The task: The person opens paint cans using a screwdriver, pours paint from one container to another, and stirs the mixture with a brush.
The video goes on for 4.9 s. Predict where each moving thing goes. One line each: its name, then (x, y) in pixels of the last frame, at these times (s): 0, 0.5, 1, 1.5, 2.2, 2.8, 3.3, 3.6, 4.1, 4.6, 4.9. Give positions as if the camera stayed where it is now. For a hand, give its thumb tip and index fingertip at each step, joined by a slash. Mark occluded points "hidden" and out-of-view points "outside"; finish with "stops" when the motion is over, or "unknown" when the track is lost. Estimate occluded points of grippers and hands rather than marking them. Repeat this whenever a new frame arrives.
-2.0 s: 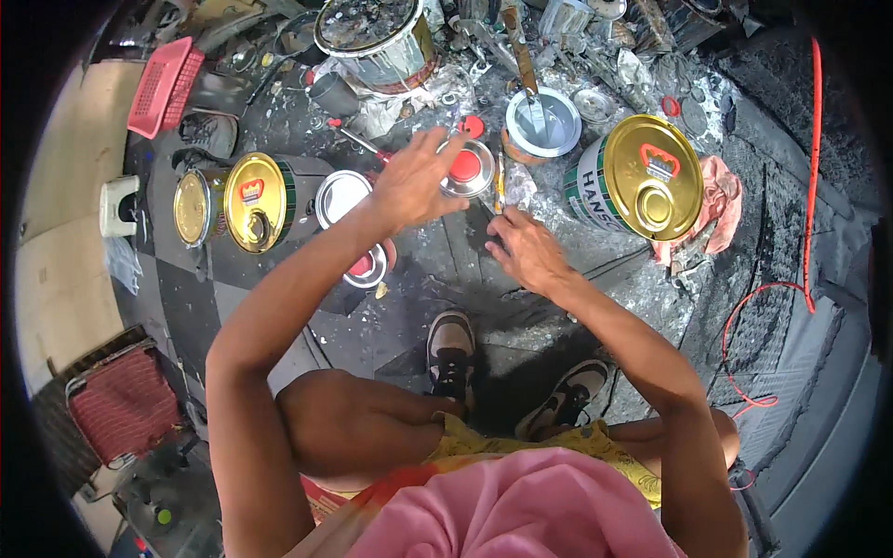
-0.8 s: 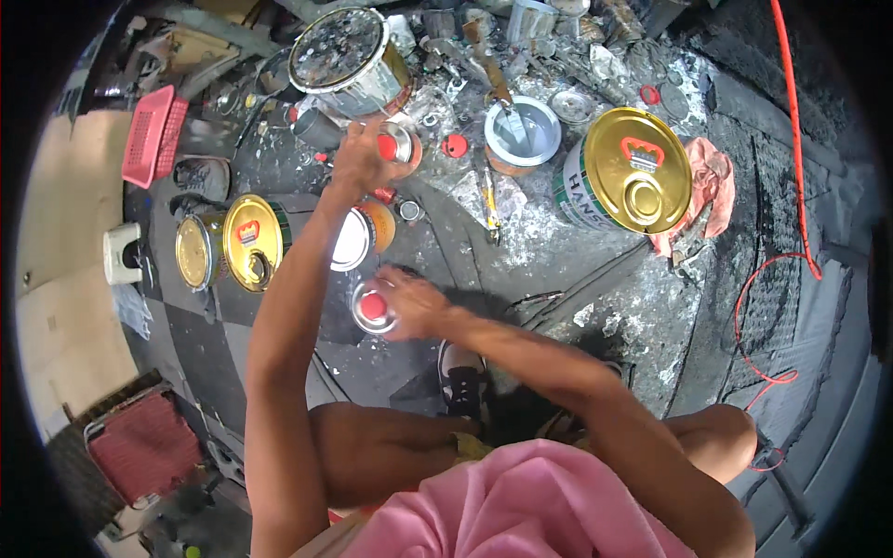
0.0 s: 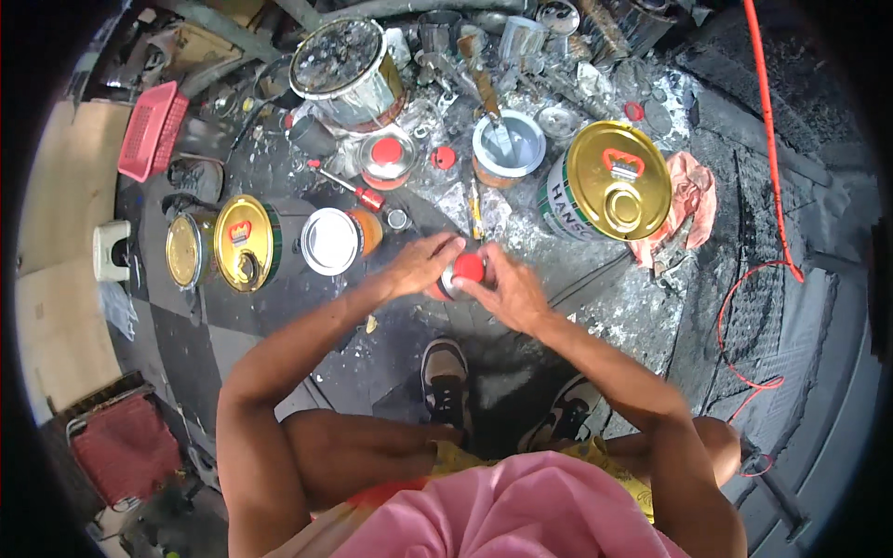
small orange metal can with silver top: (386, 159) (386, 159) (386, 159) (386, 159) (386, 159) (411, 161) (424, 184) stops
small orange metal can with silver top: (459, 275) (458, 284) (499, 253) (507, 318) (466, 278) (490, 279) (524, 286) (531, 291) (535, 293) (533, 289) (517, 296)
red screw cap: (467, 268) (472, 272) (517, 242) (525, 315) (511, 287) (502, 271) (543, 278) (542, 290) (548, 287) (587, 287) (582, 287)
red screw cap: (386, 151) (386, 151) (386, 151) (386, 151) (386, 151) (395, 145) (422, 177) stops
left hand: (460, 241)/(455, 238) (472, 234)/(466, 257) (497, 303)/(490, 216) (483, 353)/(523, 271) (452, 288)/(475, 234) (414, 168)/(399, 128) (502, 303)/(506, 234) (521, 311)/(526, 255) (522, 310)/(531, 258) (513, 309)/(531, 256) (497, 314)/(520, 258)
right hand: (461, 280)/(482, 255) (461, 276)/(484, 257) (498, 232)/(521, 223) (526, 334)/(521, 308) (486, 290)/(472, 271) (499, 287)/(507, 256) (536, 286)/(552, 264) (552, 308)/(539, 280) (547, 294)/(557, 274) (586, 299)/(582, 271) (546, 311)/(535, 297)

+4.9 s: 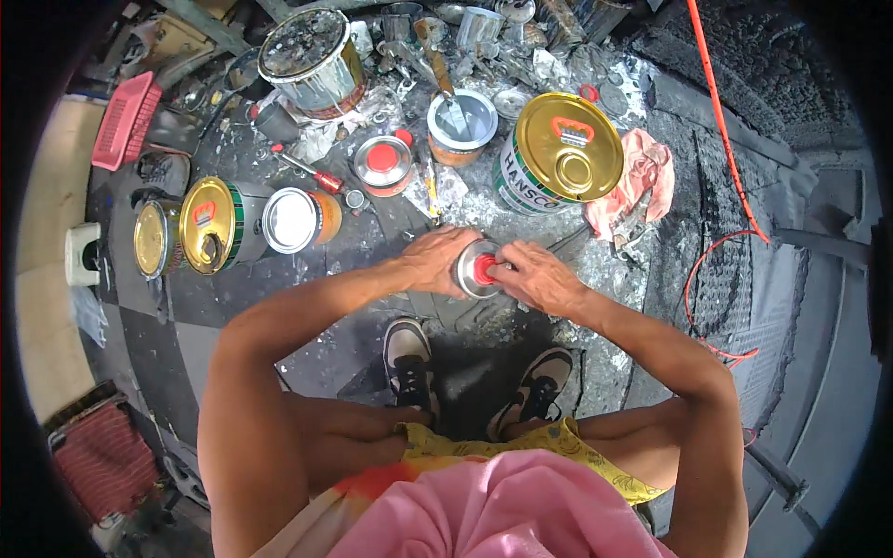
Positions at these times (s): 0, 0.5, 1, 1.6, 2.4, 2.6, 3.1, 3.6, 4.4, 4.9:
small orange metal can with silver top: (384, 165) (389, 161) (423, 211) (457, 211) (479, 234) (484, 227) (472, 226) (434, 210) (407, 184) (469, 269)
small orange metal can with silver top: (477, 268) (440, 273) stops
red screw cap: (382, 158) (383, 157) (425, 203) (464, 203) (491, 238) (493, 223) (479, 222) (494, 228) (518, 246) (477, 270)
red plastic pull-tab seal: (486, 268) (439, 273) stops
left hand: (460, 290)/(481, 233) (395, 185)/(378, 130) (413, 238)/(427, 172) (450, 245)/(453, 171) (458, 276)/(490, 187) (466, 260)/(487, 172) (460, 256)/(470, 171) (428, 250)/(431, 173) (412, 220)/(401, 145) (461, 297)/(472, 213)
right hand: (508, 284)/(496, 269) (433, 244)/(435, 229) (429, 214)/(443, 196) (448, 200)/(477, 193) (498, 256)/(505, 202) (482, 218)/(508, 213) (471, 208)/(490, 205) (502, 245)/(490, 223) (522, 261)/(514, 231) (493, 282)/(481, 245)

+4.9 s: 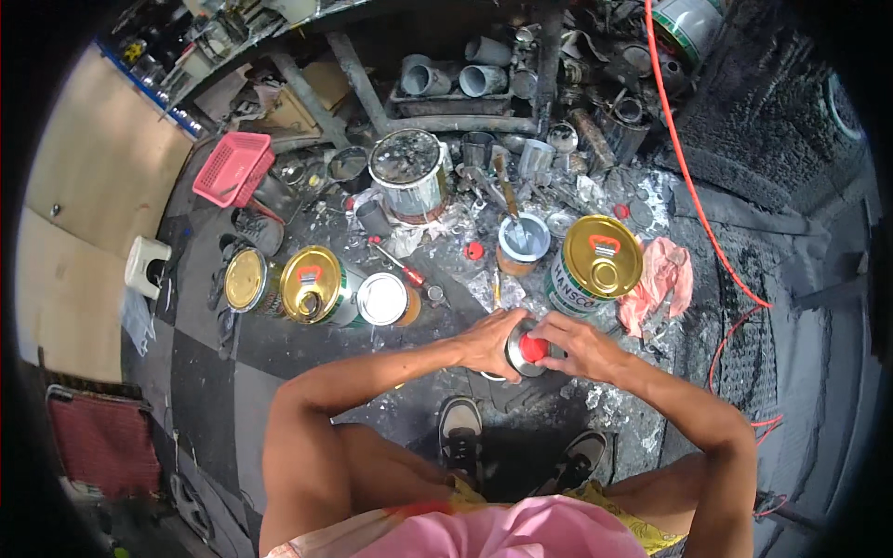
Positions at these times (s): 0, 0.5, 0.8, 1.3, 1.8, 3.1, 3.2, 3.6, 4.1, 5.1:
small orange metal can with silver top: (526, 350) (531, 344) (541, 339) (532, 354) (537, 333) (372, 136) (384, 141) (408, 150) stops
red screw cap: (533, 347) (540, 345) (550, 336) (540, 355) (543, 329) (369, 130) (381, 134) (405, 137) stops
flat metal stirring blade: (509, 199) (509, 199) (509, 199) (509, 199) (509, 199) (509, 199) (509, 199) (523, 207) (539, 208) (523, 195)
orange paint can with white lid: (386, 300) (386, 300) (386, 300) (386, 300) (386, 300) (386, 300) (386, 300) (386, 300) (399, 300) (415, 322)
left hand: (516, 375)/(529, 310) (520, 373)/(535, 307) (528, 362)/(548, 298) (519, 379)/(532, 319) (520, 362)/(536, 301) (396, 146)/(347, 130) (405, 149)/(357, 132) (414, 148)/(387, 133) (397, 323)/(404, 271) (492, 381)/(515, 338)
right hand: (544, 361)/(536, 331) (540, 358)/(540, 328) (543, 335)/(559, 325) (549, 371)/(547, 337) (538, 343)/(549, 319) (557, 372)/(563, 365) (551, 355)/(555, 348) (508, 180)/(522, 167) (536, 186)/(549, 201) (543, 211)/(555, 206)

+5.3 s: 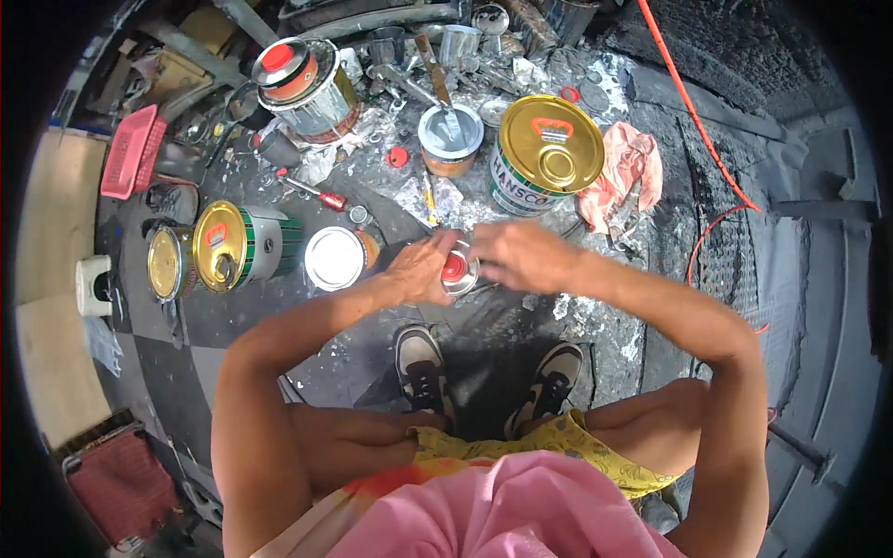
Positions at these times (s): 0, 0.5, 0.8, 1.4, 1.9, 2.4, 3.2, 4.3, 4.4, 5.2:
small orange metal can with silver top: (453, 266) (453, 301) (459, 332) (486, 370) (417, 299) hidden hidden (469, 317) (448, 280) (369, 139)
red plastic pull-tab seal: (453, 266) (463, 296) (468, 325) (497, 365) (429, 298) hidden hidden (528, 267) (532, 233) (495, 256)
left hand: (450, 295)/(457, 236) (447, 325)/(469, 287) (441, 367)/(465, 297) (463, 403)/(503, 329) (436, 362)/(427, 245) (509, 472)/(559, 419) (535, 438)/(541, 413) (427, 283)/(438, 263) (404, 242)/(415, 229) (333, 124)/(341, 129)
right hand: (485, 265)/(477, 250) (469, 312)/(478, 300) (477, 348)/(496, 331) (509, 393)/(528, 372) (463, 322)/(454, 301) (545, 439)/(528, 425) (568, 416)/(581, 400) (526, 302)/(551, 283) (525, 261)/(543, 253) (416, 63)/(429, 56)

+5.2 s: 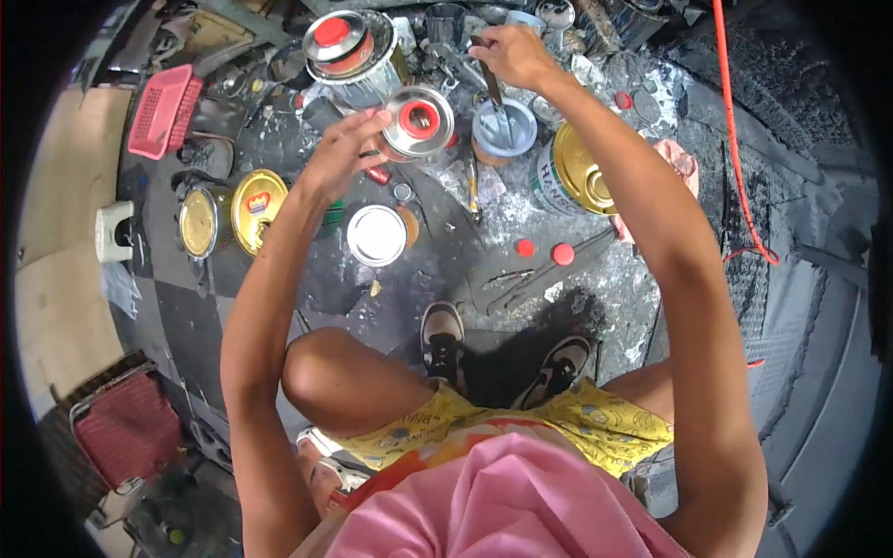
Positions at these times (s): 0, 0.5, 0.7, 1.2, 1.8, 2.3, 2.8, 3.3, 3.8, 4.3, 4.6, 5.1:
small orange metal can with silver top: (416, 124) (421, 132) (422, 128) (410, 136) (423, 127) (422, 125) (421, 122) (423, 122) (428, 115) (443, 95) (448, 90) (454, 80)
flat metal stirring blade: (493, 88) (505, 126) (510, 122) (506, 116) (508, 118) (512, 119) (519, 121) (511, 126) (543, 112) (600, 109) (587, 119) (572, 127)
left hand: (383, 111)/(389, 112) (401, 113)/(405, 120) (399, 110)/(405, 117) (392, 120)/(395, 126) (405, 110)/(410, 114) (404, 112)/(408, 113) (403, 111)/(406, 111) (405, 110)/(407, 109) (407, 102)/(408, 101) (425, 88)/(422, 84) (429, 84)/(424, 76) (439, 78)/(420, 61)
right hand: (472, 54)/(485, 47) (511, 115)/(509, 102) (516, 117)/(518, 111) (513, 104)/(513, 94) (513, 100)/(512, 94) (510, 102)/(515, 95) (515, 101)/(518, 96) (513, 107)/(516, 102) (575, 89)/(569, 86) (671, 90)/(648, 81) (637, 103)/(624, 94) (612, 109)/(599, 102)

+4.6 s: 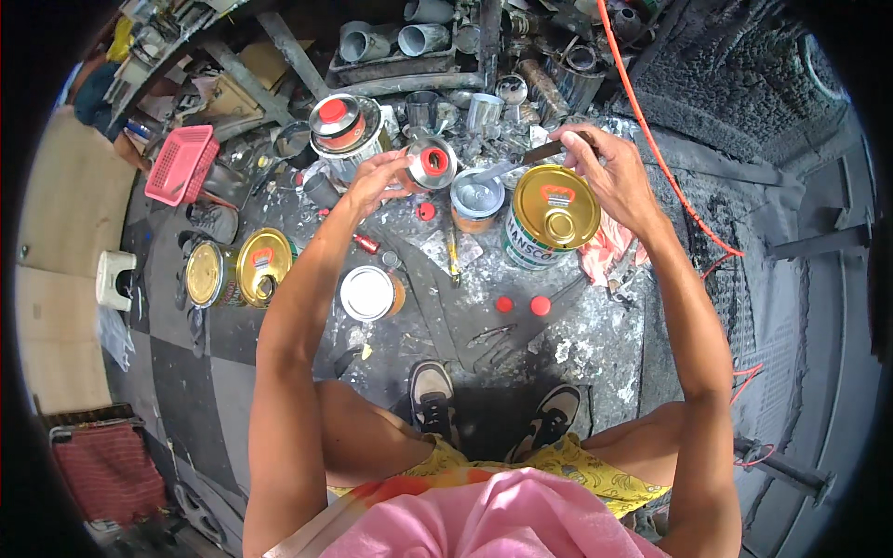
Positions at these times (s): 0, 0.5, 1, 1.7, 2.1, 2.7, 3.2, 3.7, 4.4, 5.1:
small orange metal can with silver top: (428, 163) (433, 155) (441, 151) (452, 149) (453, 149) (453, 149) (447, 154) (419, 183) (404, 206) (404, 206)
flat metal stirring blade: (530, 156) (522, 168) (522, 171) (519, 173) (519, 174) (518, 173) (510, 172) (483, 170) (465, 175) (480, 181)
left hand: (412, 157)/(408, 153) (420, 151)/(405, 140) (440, 153)/(416, 133) (455, 155)/(434, 126) (455, 158)/(433, 126) (456, 160)/(434, 125) (450, 161)/(431, 133) (406, 172)/(412, 180) (391, 211)/(390, 218) (371, 196)/(377, 196)
right hand: (567, 136)/(559, 134) (551, 147)/(543, 147) (548, 153)/(546, 150) (551, 154)/(547, 151) (550, 155)/(544, 151) (550, 155)/(544, 151) (537, 154)/(533, 151) (487, 157)/(490, 155) (466, 159)/(473, 161) (470, 159)/(479, 161)

